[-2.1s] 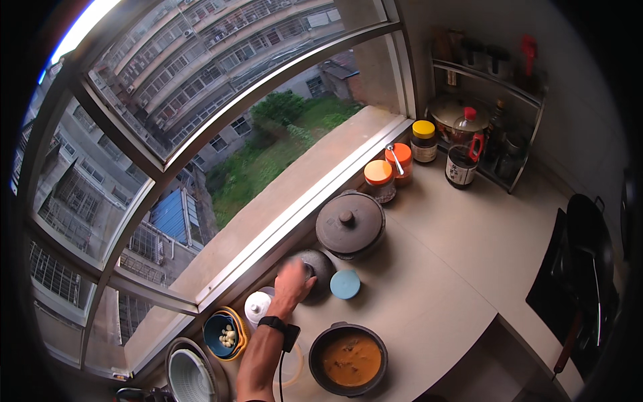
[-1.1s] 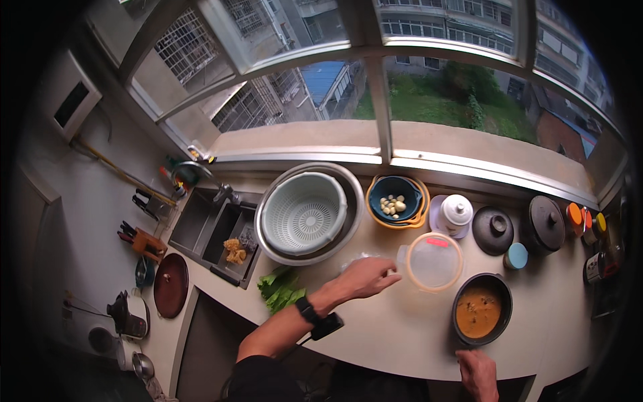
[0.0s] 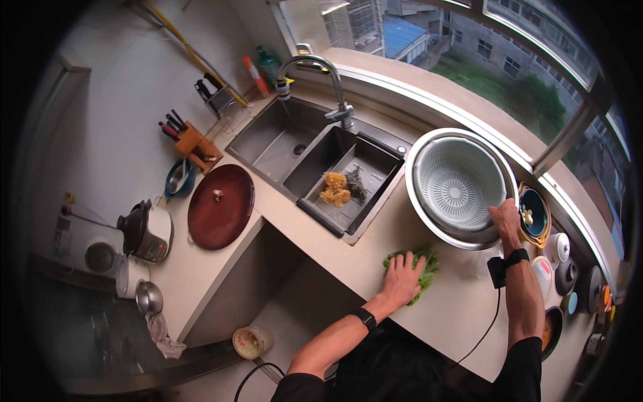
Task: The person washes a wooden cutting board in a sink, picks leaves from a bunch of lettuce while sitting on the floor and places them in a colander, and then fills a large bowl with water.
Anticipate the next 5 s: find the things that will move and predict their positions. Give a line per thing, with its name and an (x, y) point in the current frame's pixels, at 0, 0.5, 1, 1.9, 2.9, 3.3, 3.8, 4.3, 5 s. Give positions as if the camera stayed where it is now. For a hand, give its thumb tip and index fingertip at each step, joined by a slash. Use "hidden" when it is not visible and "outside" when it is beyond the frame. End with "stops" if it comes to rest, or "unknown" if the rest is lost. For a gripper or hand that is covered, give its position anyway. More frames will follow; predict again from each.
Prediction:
light blue plastic colander: (458, 185) (465, 183) (404, 218) (322, 264) (282, 350) (289, 378) (297, 359) (312, 357) (310, 358)
bunch of lettuce: (414, 271) (433, 280) (436, 287) (343, 330) outside outside outside outside (285, 387)
left hand: (419, 287)/(421, 256) (425, 296)/(438, 271) (422, 296)/(432, 275) (337, 340)/(334, 315) outside outside outside outside (287, 394)/(279, 385)
right hand: (492, 209)/(506, 206) (501, 198)/(502, 205) (465, 232)/(459, 232) (382, 270)/(379, 271) (318, 339)/(323, 332) (315, 367)/(321, 364) (319, 346)/(323, 342) (332, 344)/(332, 337) (315, 338)/(317, 332)

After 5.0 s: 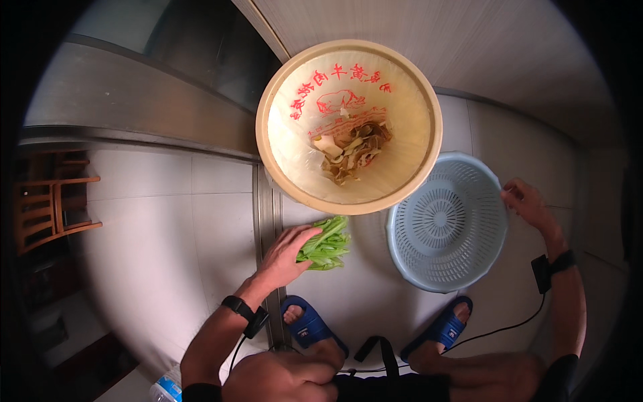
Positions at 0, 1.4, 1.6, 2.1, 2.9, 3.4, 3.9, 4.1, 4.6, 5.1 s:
light blue plastic colander: (447, 223) (486, 210) stops
bunch of lettuce: (325, 244) hidden hidden hidden (334, 265) stops
small lettuce head: hidden (325, 236) (314, 217) (324, 259) (254, 244) (196, 200) (266, 171) (331, 163) (351, 161) (334, 161)
single lettuce leaf: hidden hidden hidden hidden (357, 209) (378, 192) (365, 142) stops
left hand: (311, 264)/(319, 229) (244, 211)/(292, 209) (317, 258)/(329, 233) (331, 256)/(332, 211) (299, 236)/(303, 205) (235, 206)/(257, 185) (302, 223)/(297, 200) (331, 229)/(309, 214) (323, 226)/(334, 217) (302, 218)/(305, 214)
right hand: (506, 195)/(508, 190) (388, 258)/(376, 255) (377, 247)/(361, 246) (382, 236)/(379, 213) (410, 217)/(383, 187) (428, 200)/(401, 176) (401, 199)/(389, 171) (330, 241)/(342, 218) (361, 218)/(349, 203) (426, 145)/(395, 170)

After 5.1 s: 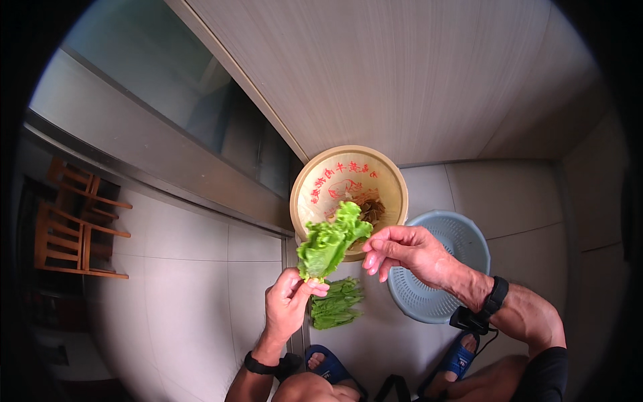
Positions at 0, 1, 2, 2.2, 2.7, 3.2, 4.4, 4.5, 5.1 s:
small lettuce head: (332, 242) (336, 283) (277, 253) (261, 227) (266, 213) (237, 233) (310, 228) (318, 224) (422, 211)
single lettuce leaf: hidden hidden (353, 253) (344, 236) (344, 242) (318, 333) (350, 207) stops
left hand: (313, 280)/(315, 277) (326, 297)/(312, 282) (312, 280)/(319, 271) (304, 276)/(305, 265) (296, 259)/(301, 246) (277, 258)/(279, 252) (313, 273)/(305, 270) (317, 271)/(308, 267) (400, 267)/(400, 265)
right hand: (381, 234)/(366, 248) (365, 236)/(358, 256) (373, 244)/(371, 252) (370, 241)/(371, 249) (366, 237)/(372, 246) (355, 328)/(347, 319) (398, 202)/(392, 192) (384, 221)/(378, 212) (413, 247)/(410, 249)

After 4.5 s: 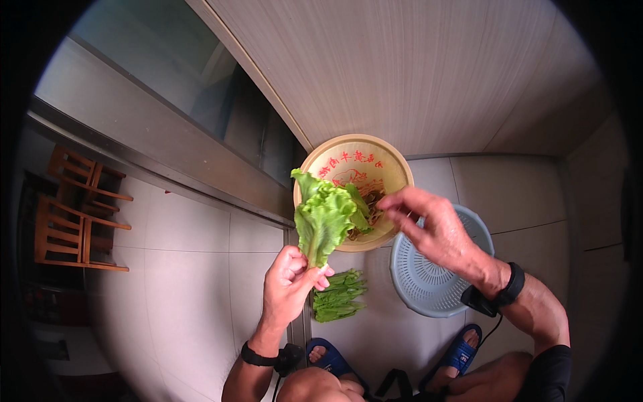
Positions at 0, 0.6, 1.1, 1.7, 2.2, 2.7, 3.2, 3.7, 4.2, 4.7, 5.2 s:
small lettuce head: (323, 217) (421, 208) (419, 226) (384, 242) (359, 223) (381, 237) (366, 238) (367, 247) (361, 263) (325, 249) (364, 298)
loose lettuce leaves: hidden hidden hidden (422, 248) (421, 259) (417, 256) (418, 257) (424, 238) (413, 254) (422, 261) (409, 259)
left hand: (321, 266)/(313, 262) (407, 263)/(406, 261) (406, 274)/(407, 274) (381, 285)/(390, 284) (378, 275)/(387, 272) (374, 285)/(364, 285) (374, 286)/(383, 283) (371, 294)/(383, 297) (372, 281)/(375, 280) (335, 250)/(349, 251) (375, 285)/(383, 292)
right hand: (391, 216)/(385, 206) (421, 245)/(417, 246) (421, 260)/(411, 256) (396, 272)/(391, 273) (397, 271)/(395, 269) (388, 286)/(395, 274) (387, 273)/(390, 266) (395, 272)/(390, 262) (386, 275)/(384, 263) (407, 276)/(401, 266) (389, 288)/(387, 268)

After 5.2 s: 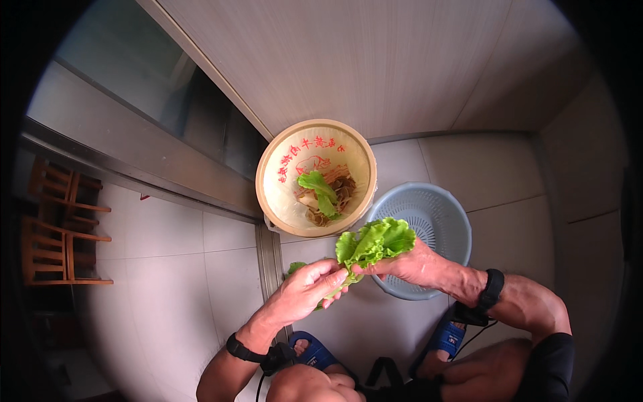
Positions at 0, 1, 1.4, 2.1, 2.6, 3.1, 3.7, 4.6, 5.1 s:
small lettuce head: (337, 286) (309, 202) (312, 191) stops
small lettuce head: hidden hidden hidden hidden hidden (336, 282) (323, 240) (327, 227) (313, 210)
loose lettuce leaves: (376, 242) (400, 229) stops
left hand: (341, 270)/(352, 277) (298, 217)/(300, 189) (268, 245)/(270, 233) (301, 282)/(297, 279) (327, 303)/(329, 292) (291, 272)/(296, 260) (302, 265)/(301, 249) (309, 257)/(309, 246) (311, 253)/(304, 242)
right hand: (354, 272)/(352, 252) (421, 232)/(425, 223) (438, 222)/(442, 226) (418, 238)/(421, 240) (405, 247)/(408, 251) (356, 265)/(351, 267) (343, 241)/(330, 230) (340, 254)/(329, 238) (330, 238)/(330, 237)

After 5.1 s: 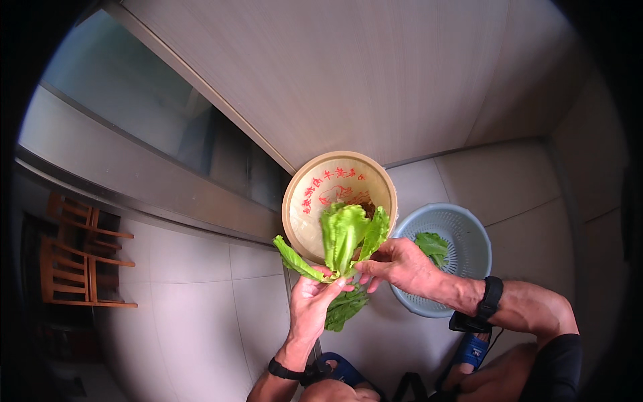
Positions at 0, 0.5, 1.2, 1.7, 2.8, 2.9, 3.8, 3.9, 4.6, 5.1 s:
small lettuce head: (342, 241) (326, 240) (357, 259) (357, 257) (356, 267) (356, 267) (415, 212) (394, 240) (363, 257) (385, 277)
left hand: (341, 281)/(334, 271) (336, 276)/(331, 264) (342, 281)/(339, 270) (340, 278)/(336, 268) (351, 283)/(355, 272) (354, 285)/(358, 274) (348, 275)/(349, 261) (359, 287)/(362, 275) (339, 294)/(343, 290) (341, 291)/(345, 290)
right hand: (359, 267)/(358, 265) (367, 291)/(353, 274) (378, 270)/(367, 270) (376, 284)/(362, 272) (362, 278)/(362, 279) (362, 273)/(362, 274) (394, 253)/(388, 252) (386, 272)/(378, 269) (397, 243)/(392, 235) (392, 247)/(381, 240)

